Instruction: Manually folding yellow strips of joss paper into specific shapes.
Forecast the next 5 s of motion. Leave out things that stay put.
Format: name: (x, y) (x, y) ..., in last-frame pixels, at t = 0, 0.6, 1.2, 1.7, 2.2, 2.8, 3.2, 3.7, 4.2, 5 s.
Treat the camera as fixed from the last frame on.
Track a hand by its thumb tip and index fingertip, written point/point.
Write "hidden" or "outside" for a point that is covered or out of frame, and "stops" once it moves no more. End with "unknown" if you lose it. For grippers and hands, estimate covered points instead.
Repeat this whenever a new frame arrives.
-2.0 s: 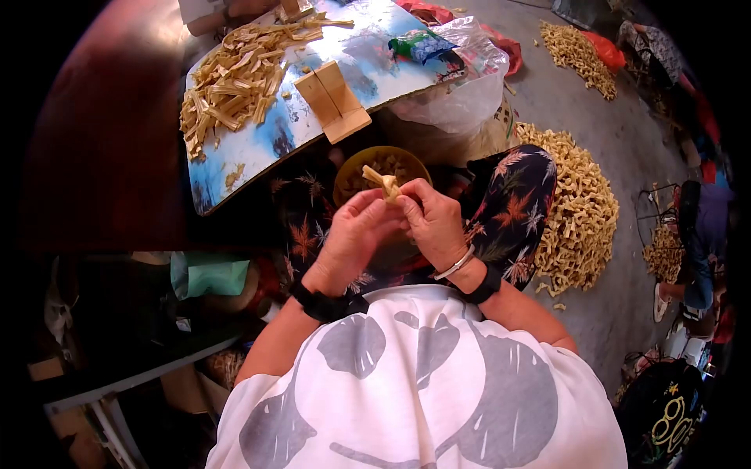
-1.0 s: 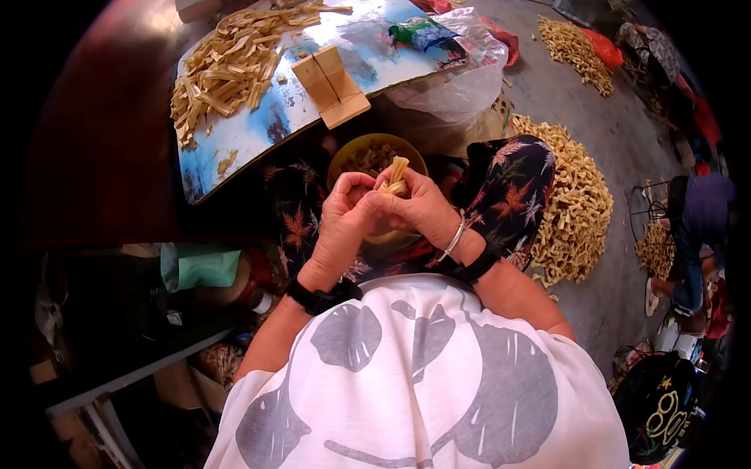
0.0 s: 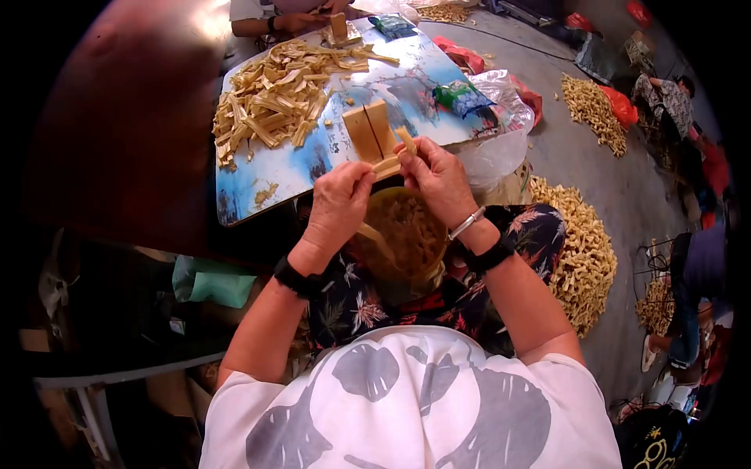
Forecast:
long yellow strip: (386, 166) (368, 118) (357, 124) (353, 134) (341, 188) (366, 239) (408, 231) (423, 258) (426, 264) (444, 237)
wooden stand with cutting blade: (373, 137) (372, 137) (361, 147) (358, 136) stops
yellow knotted piece: hidden hidden hidden hidden (378, 136) (407, 209) hidden hidden hidden hidden
left hand: (371, 171)/(369, 167) (354, 122)/(350, 122) (341, 131)/(339, 132) (343, 135)/(339, 137) (342, 134)/(339, 138) (365, 218)/(369, 217) (387, 230)/(397, 231) (412, 248)/(422, 246) (415, 254)/(420, 249) (436, 240)/(451, 220)
right hand: (399, 153)/(400, 157) (387, 112)/(392, 102) (378, 117)/(380, 108) (369, 134)/(374, 129) (384, 138)/(389, 135) (413, 216)/(404, 218) (399, 242)/(402, 230) (417, 267)/(420, 258) (441, 263)/(442, 257) (444, 228)/(443, 217)

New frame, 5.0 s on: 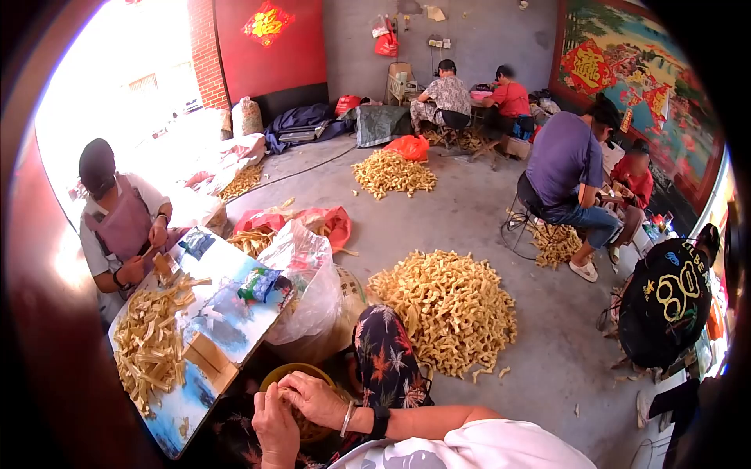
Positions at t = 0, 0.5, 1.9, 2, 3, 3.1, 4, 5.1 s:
long yellow strip: (285, 397) (275, 394) (281, 411) (281, 414) (198, 366) (195, 373) (197, 359) (215, 404)
wooden stand with cutting blade: (211, 362) (211, 362) (211, 362) (211, 362) (205, 370) (203, 378) (200, 366) (213, 364)
left hand: (278, 404)/(278, 386) (270, 401)/(276, 400) (279, 425)/(291, 430) (277, 428)/(290, 436) (191, 374)/(191, 372) (190, 382)/(191, 380) (191, 367)/(192, 367) (192, 371)/(193, 372)
right hand: (282, 391)/(280, 384) (286, 398)/(283, 399) (273, 399)/(276, 395) (276, 393)/(278, 390) (205, 352)/(205, 348) (201, 360)/(202, 357) (204, 347)/(204, 343) (211, 345)/(210, 341)

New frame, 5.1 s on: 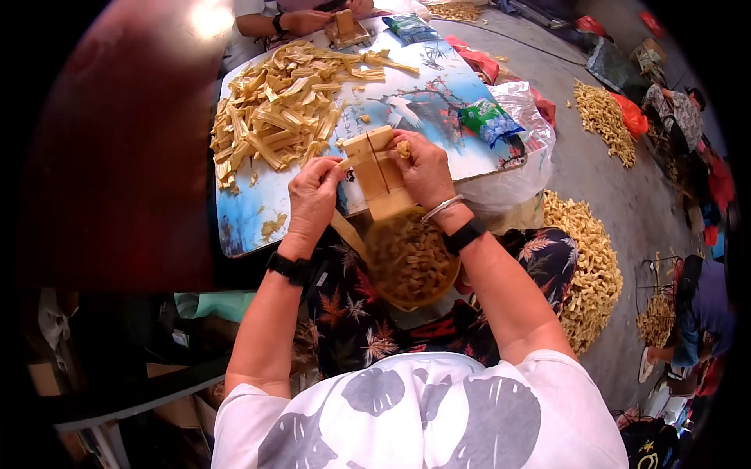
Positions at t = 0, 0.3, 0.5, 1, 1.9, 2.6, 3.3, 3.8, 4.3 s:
long yellow strip: (344, 223) (338, 242) (386, 275) (433, 290) (438, 337) (443, 336) (433, 302) (414, 303) (418, 297)
yellow knotted piece: (401, 149) (443, 198) (455, 239) hidden hidden hidden hidden hidden hidden
left hand: (339, 166)/(339, 167) (332, 225)/(345, 216) (386, 282)/(388, 272) (416, 291)/(417, 293) (431, 306)/(437, 306) (436, 325)/(442, 320) (420, 298)/(419, 289) (391, 293)/(392, 289) (411, 307)/(417, 295)
right hand: (393, 149)/(393, 142) (444, 196)/(441, 193) (455, 237)/(455, 236) (443, 282)/(437, 276) (427, 344)/(426, 335) (446, 297)/(442, 302) (446, 297)/(430, 298) (430, 315)/(433, 315) (408, 315)/(421, 297)

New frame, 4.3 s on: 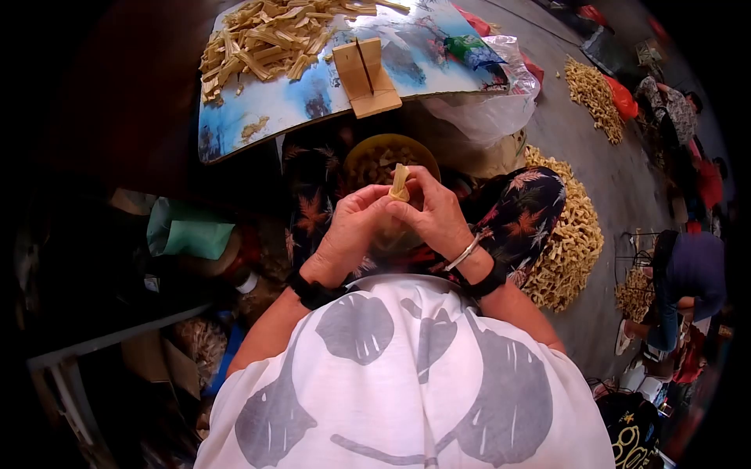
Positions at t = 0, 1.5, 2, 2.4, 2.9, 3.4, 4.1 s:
long yellow strip: (399, 188) (389, 140) (360, 52) (342, 63) (347, 153) (414, 191) (438, 210)
yellow knotted piece: hidden hidden hidden (376, 57) (435, 127) hidden hidden
left hand: (391, 197)/(397, 189) (377, 153)/(372, 145) (343, 53)/(341, 53) (339, 59)/(339, 62) (351, 120)/(363, 124) (399, 191)/(402, 203) (437, 196)/(453, 187)
right hand: (388, 204)/(402, 189) (397, 126)/(397, 129) (384, 42)/(387, 35) (379, 56)/(378, 45) (435, 134)/(440, 128) (424, 173)/(419, 171) (439, 183)/(430, 194)

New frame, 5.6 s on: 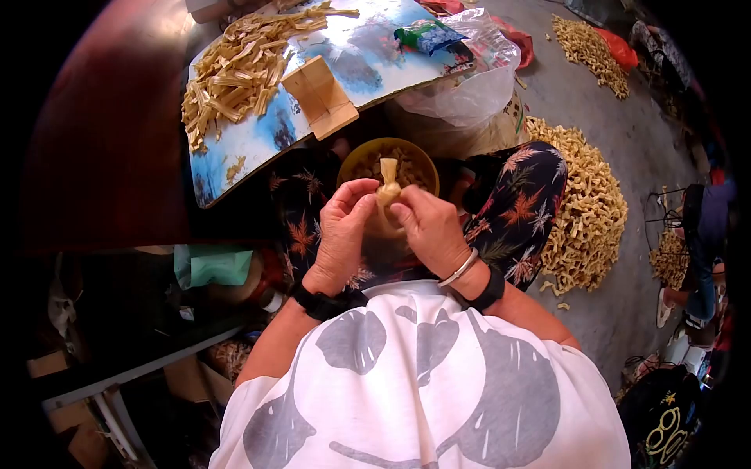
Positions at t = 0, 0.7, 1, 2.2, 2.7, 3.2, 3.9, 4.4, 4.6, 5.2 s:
long yellow strip: (388, 189) hidden hidden hidden (369, 201) (375, 183) (379, 213) (374, 207) (379, 202) (352, 162)
left hand: (374, 195)/(377, 183) (321, 184)/(325, 181) (299, 182)/(295, 173) (290, 180)/(289, 166) (349, 206)/(355, 177) (367, 197)/(383, 210) (374, 228)/(377, 215) (362, 219)/(361, 225) (368, 219)/(370, 230) (341, 179)/(348, 184)
right hand: (397, 207)/(405, 201) (421, 206)/(413, 206) (433, 234)/(431, 235) (400, 251)/(396, 253) (398, 198)/(382, 204) (388, 186)/(375, 166) (380, 192)/(381, 193) (374, 196)/(377, 195) (376, 200)/(376, 198) (361, 140)/(353, 150)

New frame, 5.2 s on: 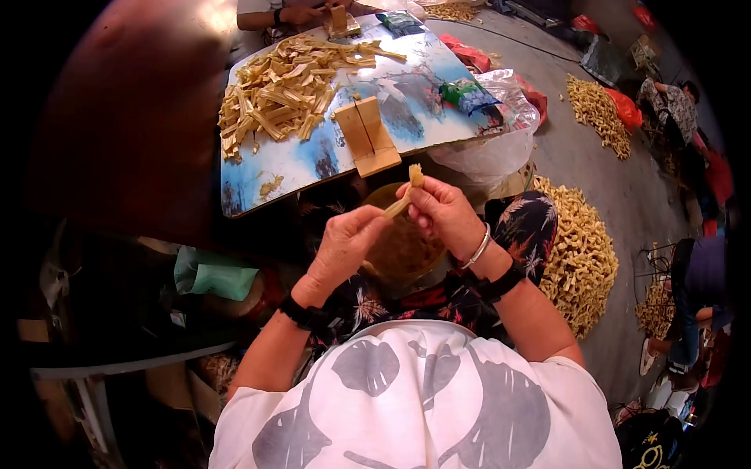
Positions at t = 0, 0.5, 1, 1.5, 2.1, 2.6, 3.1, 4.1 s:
long yellow strip: (398, 205) (360, 115) (361, 117) (333, 138) (379, 210) (414, 235) (426, 258) (424, 240)
yellow knotted piece: hidden hidden hidden (408, 125) (417, 206) hidden hidden hidden
left hand: (385, 218)/(388, 224) (344, 120)/(340, 121) (348, 122)/(345, 122) (334, 138)/(339, 141) (386, 213)/(396, 217) (398, 244)/(394, 250) (417, 251)/(422, 243) (408, 233)/(411, 233)
right hand: (411, 188)/(400, 194) (379, 105)/(385, 104) (380, 110)/(384, 105) (407, 122)/(400, 128) (424, 204)/(420, 209) (423, 216)/(417, 214) (440, 248)/(435, 243) (432, 242)/(424, 238)

